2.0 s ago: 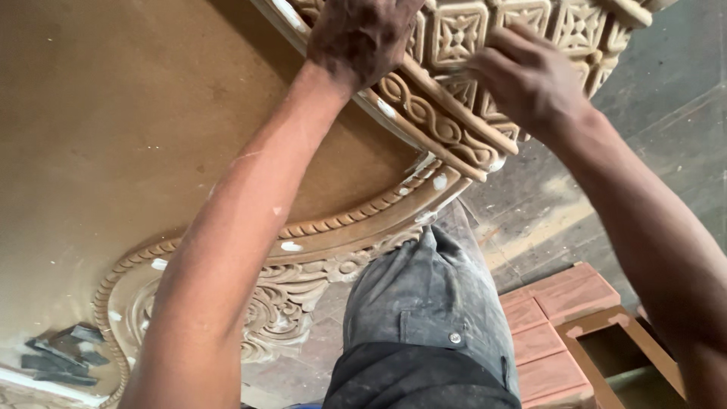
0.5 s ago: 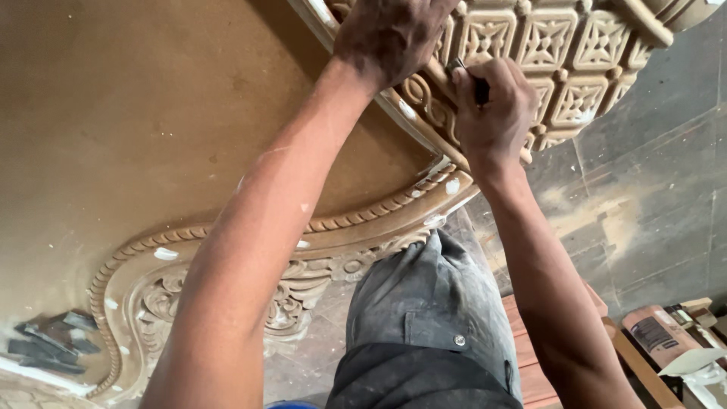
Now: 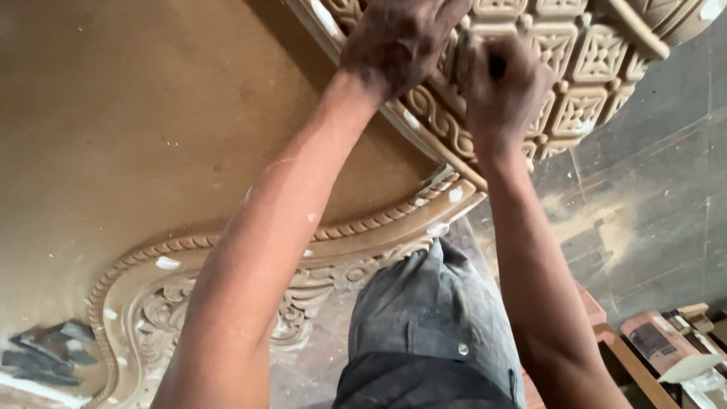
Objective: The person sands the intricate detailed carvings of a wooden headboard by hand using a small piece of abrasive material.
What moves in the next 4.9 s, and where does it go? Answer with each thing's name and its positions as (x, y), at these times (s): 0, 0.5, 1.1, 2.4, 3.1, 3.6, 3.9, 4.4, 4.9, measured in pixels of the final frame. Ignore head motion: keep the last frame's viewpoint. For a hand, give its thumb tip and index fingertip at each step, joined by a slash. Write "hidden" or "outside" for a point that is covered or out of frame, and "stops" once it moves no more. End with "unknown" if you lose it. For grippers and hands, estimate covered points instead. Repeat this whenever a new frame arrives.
small folded gray sandpaper: (470, 41) (541, 76) (467, 122) (505, 106) (474, 105) (486, 112) (494, 117) hidden hidden
left hand: (438, 14)/outside (428, 6)/outside (481, 135)/(475, 117) (505, 106)/(503, 103) (472, 97)/(475, 100) (446, 85)/(454, 107) (490, 121)/(491, 118) (473, 80)/(489, 84) (471, 95)/(489, 112)
right hand: (483, 34)/(482, 57) (546, 73)/(549, 84) (527, 147)/(536, 146) (590, 106)/(622, 90) (585, 102)/(619, 85) (580, 102)/(615, 84) (578, 104)/(612, 85) (581, 104)/(614, 85) (602, 104)/(649, 91)

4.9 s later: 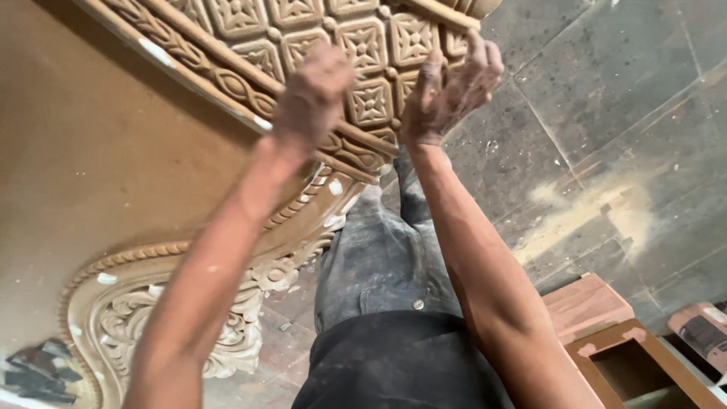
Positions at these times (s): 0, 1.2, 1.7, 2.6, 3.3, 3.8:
left hand: (318, 71)/(342, 83) (382, 57)/(391, 62) (356, 68)/(370, 75) (355, 67)/(358, 77) (373, 68)/(377, 77) (382, 55)/(385, 63)
right hand: (430, 52)/(468, 30) (467, 39)/(490, 27) (445, 41)/(474, 28) (443, 46)/(475, 34) (449, 43)/(479, 30) (453, 42)/(480, 30)

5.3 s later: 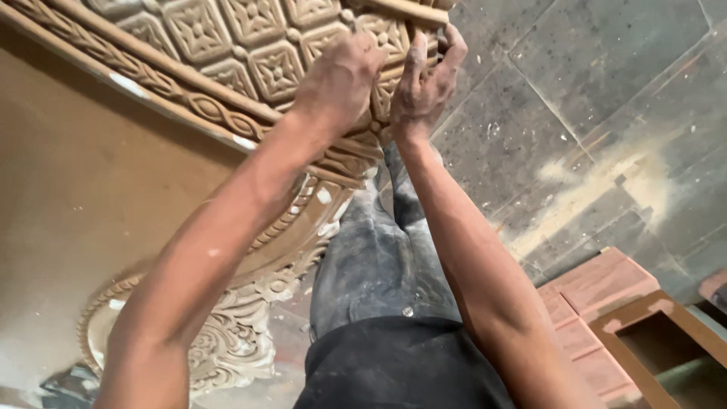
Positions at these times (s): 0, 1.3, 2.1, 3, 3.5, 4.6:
left hand: (352, 55)/(363, 65) (359, 55)/(366, 57) (367, 76)/(377, 81) (392, 59)/(394, 56) (391, 58)/(400, 69) (394, 48)/(391, 60)
right hand: (422, 37)/(446, 22) (454, 45)/(436, 29) (454, 46)/(437, 32) (456, 45)/(441, 32) (461, 52)/(452, 36) (457, 45)/(455, 30)

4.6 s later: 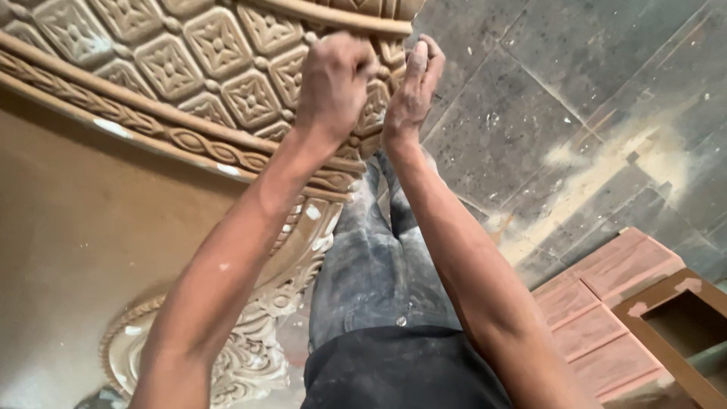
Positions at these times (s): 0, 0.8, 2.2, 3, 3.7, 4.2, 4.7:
small folded gray sandpaper: hidden (408, 131) (409, 84) (395, 82) (398, 84) (409, 81) (400, 92)
left hand: (364, 61)/(362, 73) (398, 120)/(397, 125) (362, 101)/(357, 86) (362, 99)/(351, 90) (359, 102)/(349, 94) (358, 107)/(347, 97) (357, 98)/(353, 90)
right hand: (426, 51)/(423, 36) (422, 120)/(405, 107) (409, 82)/(413, 77) (398, 82)/(409, 83) (403, 78)/(415, 73) (408, 81)/(415, 77) (397, 82)/(400, 86)

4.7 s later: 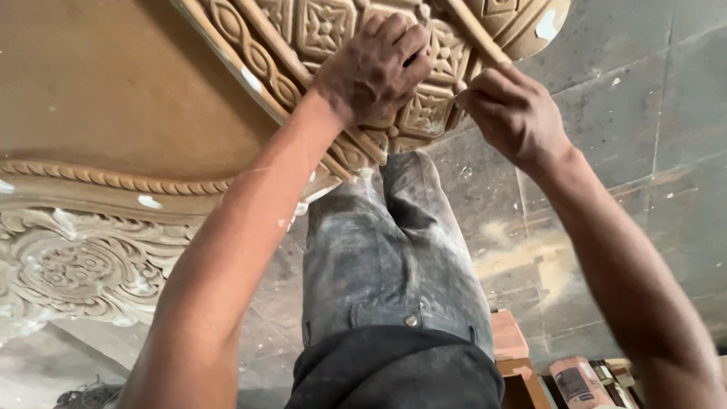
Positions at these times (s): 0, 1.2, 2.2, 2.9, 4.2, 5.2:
small folded gray sandpaper: (460, 97) (466, 91) (495, 129) (485, 142) (462, 144) (459, 159)
left hand: (416, 73)/(417, 62) (410, 72)/(415, 66) (409, 42)/(424, 38) (471, 146)/(464, 132) (446, 143)/(469, 128) (442, 159)/(460, 122)
right hand: (465, 85)/(465, 91) (476, 102)/(481, 100) (485, 144)/(493, 111) (475, 155)/(477, 147) (450, 172)/(461, 147) (481, 169)/(481, 155)

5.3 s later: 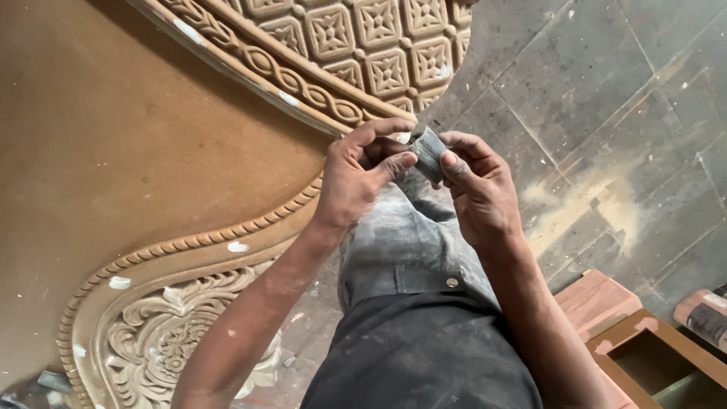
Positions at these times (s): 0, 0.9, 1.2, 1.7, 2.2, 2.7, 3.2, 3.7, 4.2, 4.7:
small folded gray sandpaper: (428, 155) (416, 160) (421, 161) (410, 159) (408, 164) (422, 127) (412, 123) (412, 122) (410, 100) (394, 104)
left hand: (413, 160)/(411, 127) (412, 173)/(409, 164) (410, 171)/(406, 156) (402, 166)/(387, 139) (397, 166)/(388, 152) (424, 162)/(420, 132) (397, 134)/(382, 117) (380, 129)/(362, 110) (383, 122)/(365, 109) (377, 116)/(364, 106)
right hand: (452, 157)/(444, 143) (417, 182)/(424, 167) (415, 170)/(426, 155) (411, 169)/(409, 156) (410, 174)/(407, 163) (429, 127)/(424, 122) (424, 123)/(416, 120) (415, 117)/(410, 116) (410, 98)/(418, 95) (394, 93)/(398, 96)

